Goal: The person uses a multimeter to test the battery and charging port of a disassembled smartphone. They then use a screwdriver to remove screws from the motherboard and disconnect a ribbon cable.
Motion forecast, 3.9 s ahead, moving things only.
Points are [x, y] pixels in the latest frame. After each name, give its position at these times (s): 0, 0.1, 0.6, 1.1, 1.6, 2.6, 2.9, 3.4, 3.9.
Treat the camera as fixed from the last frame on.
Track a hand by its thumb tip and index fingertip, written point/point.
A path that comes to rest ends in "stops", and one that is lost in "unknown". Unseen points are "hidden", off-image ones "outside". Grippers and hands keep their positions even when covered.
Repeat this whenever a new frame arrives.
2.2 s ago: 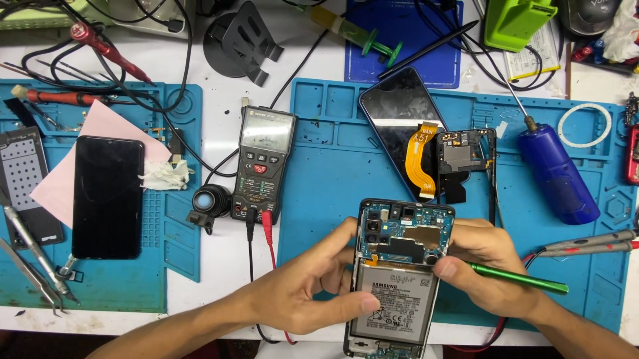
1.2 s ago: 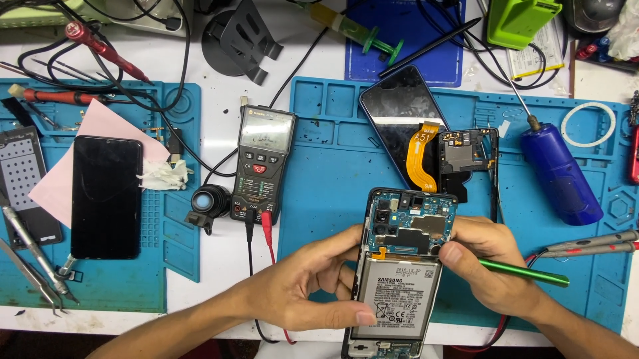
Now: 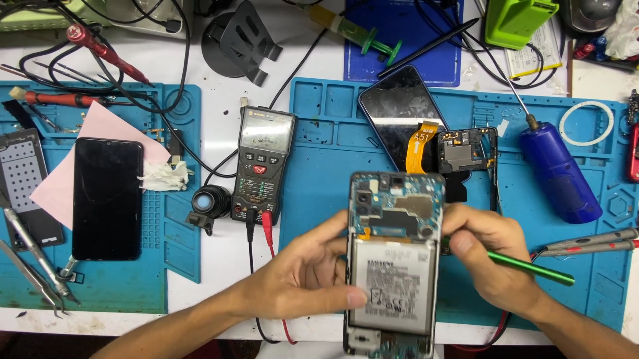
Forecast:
disassembled Samsung phone with exposed battery: [393, 265] [376, 226] [326, 174] [329, 183] [331, 186] [348, 195] [355, 198] [347, 194] [332, 183]
green-handled precision knife: [511, 261] [508, 240] [503, 279] [470, 303] [469, 320] [441, 270] [449, 270] [466, 254] [468, 296]
left hand: [359, 294]/[381, 204] [354, 263]/[357, 174] [353, 230]/[317, 147] [351, 245]/[327, 160] [348, 248]/[332, 164] [360, 255]/[345, 171] [364, 259]/[349, 174] [359, 254]/[335, 164] [349, 240]/[326, 159]
right hand: [456, 233]/[433, 246] [469, 209]/[445, 210] [422, 253]/[419, 239] [416, 273]/[414, 266] [417, 291]/[411, 281] [389, 256]/[389, 240] [394, 256]/[392, 248] [402, 247]/[415, 240] [432, 266]/[435, 250]

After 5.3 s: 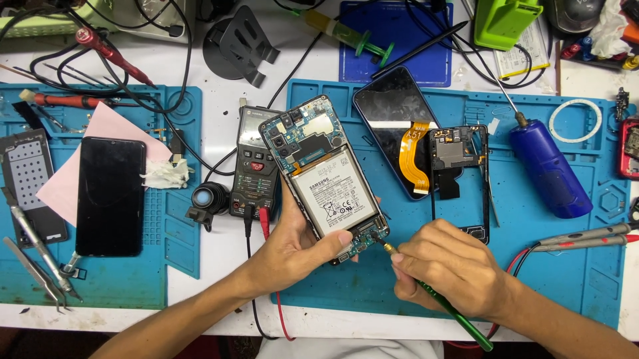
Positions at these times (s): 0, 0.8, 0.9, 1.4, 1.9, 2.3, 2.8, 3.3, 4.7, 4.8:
disassembled Samsung phone with exposed battery: [324, 179] [323, 179] [323, 178] [316, 174] [317, 174] [313, 172] [317, 172] [319, 173] [326, 178] [327, 178]
green-handled precision knife: [436, 295] [435, 294] [441, 298] [435, 291] [435, 289] [435, 288] [437, 286] [430, 280] [417, 297] [416, 298]
left hand: [348, 238]/[318, 158] [348, 234]/[321, 159] [348, 234]/[313, 156] [346, 232]/[318, 160] [348, 234]/[328, 172] [343, 231]/[318, 164] [342, 227]/[314, 154] [345, 232]/[311, 154] [349, 235]/[327, 162] [350, 236]/[325, 162]
right hand: [393, 262]/[398, 258] [401, 258]/[403, 258] [402, 261]/[408, 259] [398, 256]/[408, 256] [398, 251]/[407, 256] [397, 255]/[405, 255] [404, 251]/[407, 250] [397, 253]/[399, 249] [391, 279]/[388, 277] [391, 285]/[387, 280]

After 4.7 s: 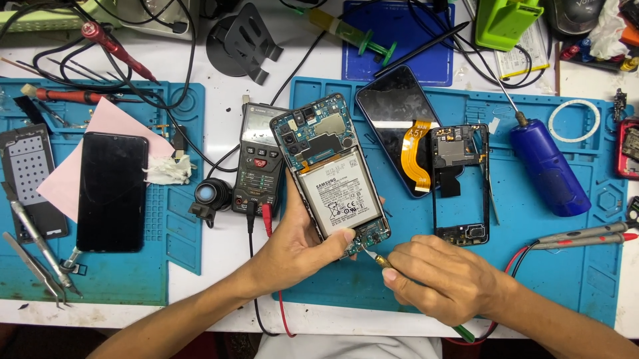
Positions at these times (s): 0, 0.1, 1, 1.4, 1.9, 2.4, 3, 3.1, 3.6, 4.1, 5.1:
disassembled Samsung phone with exposed battery: [330, 176] [331, 176] [320, 174] [332, 196] [342, 202] [348, 208] [360, 219] [361, 220] [364, 224] [366, 228] [355, 203]
green-handled precision knife: [419, 294] [419, 295] [423, 316] [475, 267] [463, 281] [455, 289] [439, 294] [438, 297] [453, 308] [462, 306] [463, 285]
left hand: [353, 232]/[332, 160] [354, 233]/[329, 160] [340, 237]/[323, 161] [345, 268]/[333, 174] [346, 272]/[331, 164] [349, 276]/[336, 163] [355, 287]/[354, 175] [354, 288]/[355, 175] [353, 292]/[358, 177] [351, 291]/[361, 179] [360, 260]/[352, 169]
right hand: [394, 277]/[391, 274] [394, 283]/[390, 277] [396, 300]/[410, 306] [455, 261]/[424, 240] [410, 296]/[414, 262] [395, 294]/[409, 274] [397, 282]/[401, 287] [401, 281]/[400, 290] [409, 284]/[408, 297] [413, 285]/[418, 297] [411, 310]/[423, 270]

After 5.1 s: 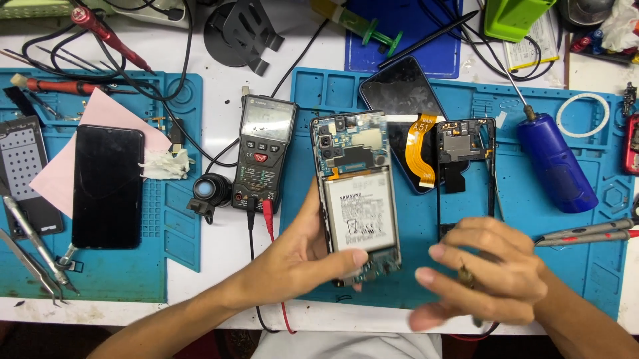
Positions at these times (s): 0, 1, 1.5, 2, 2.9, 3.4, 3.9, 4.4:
green-handled precision knife: [468, 284] [490, 137] stops
red and grey multimeter probe: [587, 237] [585, 232] [584, 231] [495, 276] [459, 232] [454, 259] [444, 264] [441, 265]
black and grey multimeter probe: [589, 229] [583, 225] [582, 223] [505, 256] [335, 207] [353, 229] stops
left hand: [363, 260]/[355, 165] [354, 214]/[341, 144] [347, 204]/[357, 169] [372, 233]/[406, 236] [359, 220]/[365, 219] [371, 239]/[372, 234] [373, 234]/[378, 230] [375, 236]/[380, 231]
right hand: [414, 309]/[427, 269] [568, 196]/[555, 160] [578, 239]/[572, 216] [494, 304]/[483, 280] [426, 231]/[412, 223] [413, 249]/[409, 240] [403, 247]/[401, 249] [402, 249]/[400, 250]

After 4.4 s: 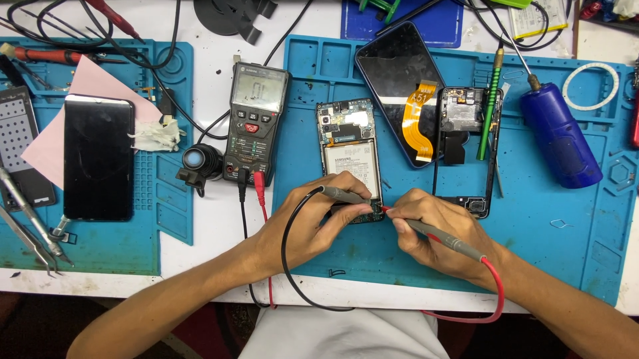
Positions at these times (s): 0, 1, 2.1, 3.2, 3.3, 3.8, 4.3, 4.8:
red and grey multimeter probe: [434, 233] [434, 232] [483, 242] [472, 253] [464, 264] [602, 225] [610, 207] [619, 189]
black and grey multimeter probe: [346, 195] [327, 185] [317, 186] [372, 234] [402, 238] [616, 189] [623, 184] [631, 180]
left hand: [367, 203]/[373, 199] [359, 191]/[366, 183] [346, 188]/[350, 182] [350, 190]/[389, 178] [363, 190]/[408, 178] [353, 189]/[342, 124] [347, 190]/[339, 95] [349, 195]/[344, 99]
right hand: [395, 219]/[394, 221] [396, 218]/[395, 222] [450, 230]/[436, 211] [455, 273]/[431, 224] [433, 288]/[437, 244] [554, 187]/[582, 176] unknown

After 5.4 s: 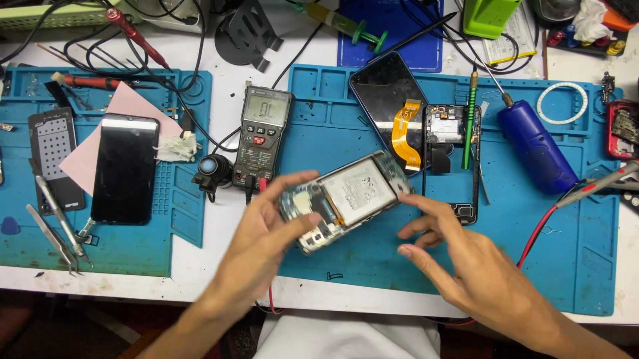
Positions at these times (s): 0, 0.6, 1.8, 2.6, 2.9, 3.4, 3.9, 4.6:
disassembled Samsung phone with exposed battery: [344, 201] [373, 200] [360, 212] [359, 212] [356, 211] [360, 210] stops
left hand: [319, 221]/[316, 176] [338, 287]/[329, 264] [356, 154]/[334, 158] [349, 156]/[364, 163] [351, 165]/[353, 149] [361, 171]/[360, 152] [353, 174]/[358, 163] [363, 176]/[368, 159]
right hand: [404, 253]/[402, 199] [395, 205]/[406, 174] [381, 236]/[379, 187] [409, 208]/[402, 199] [408, 192]/[399, 186] [410, 205]/[400, 191] [403, 209]/[390, 196] [401, 205]/[397, 202]

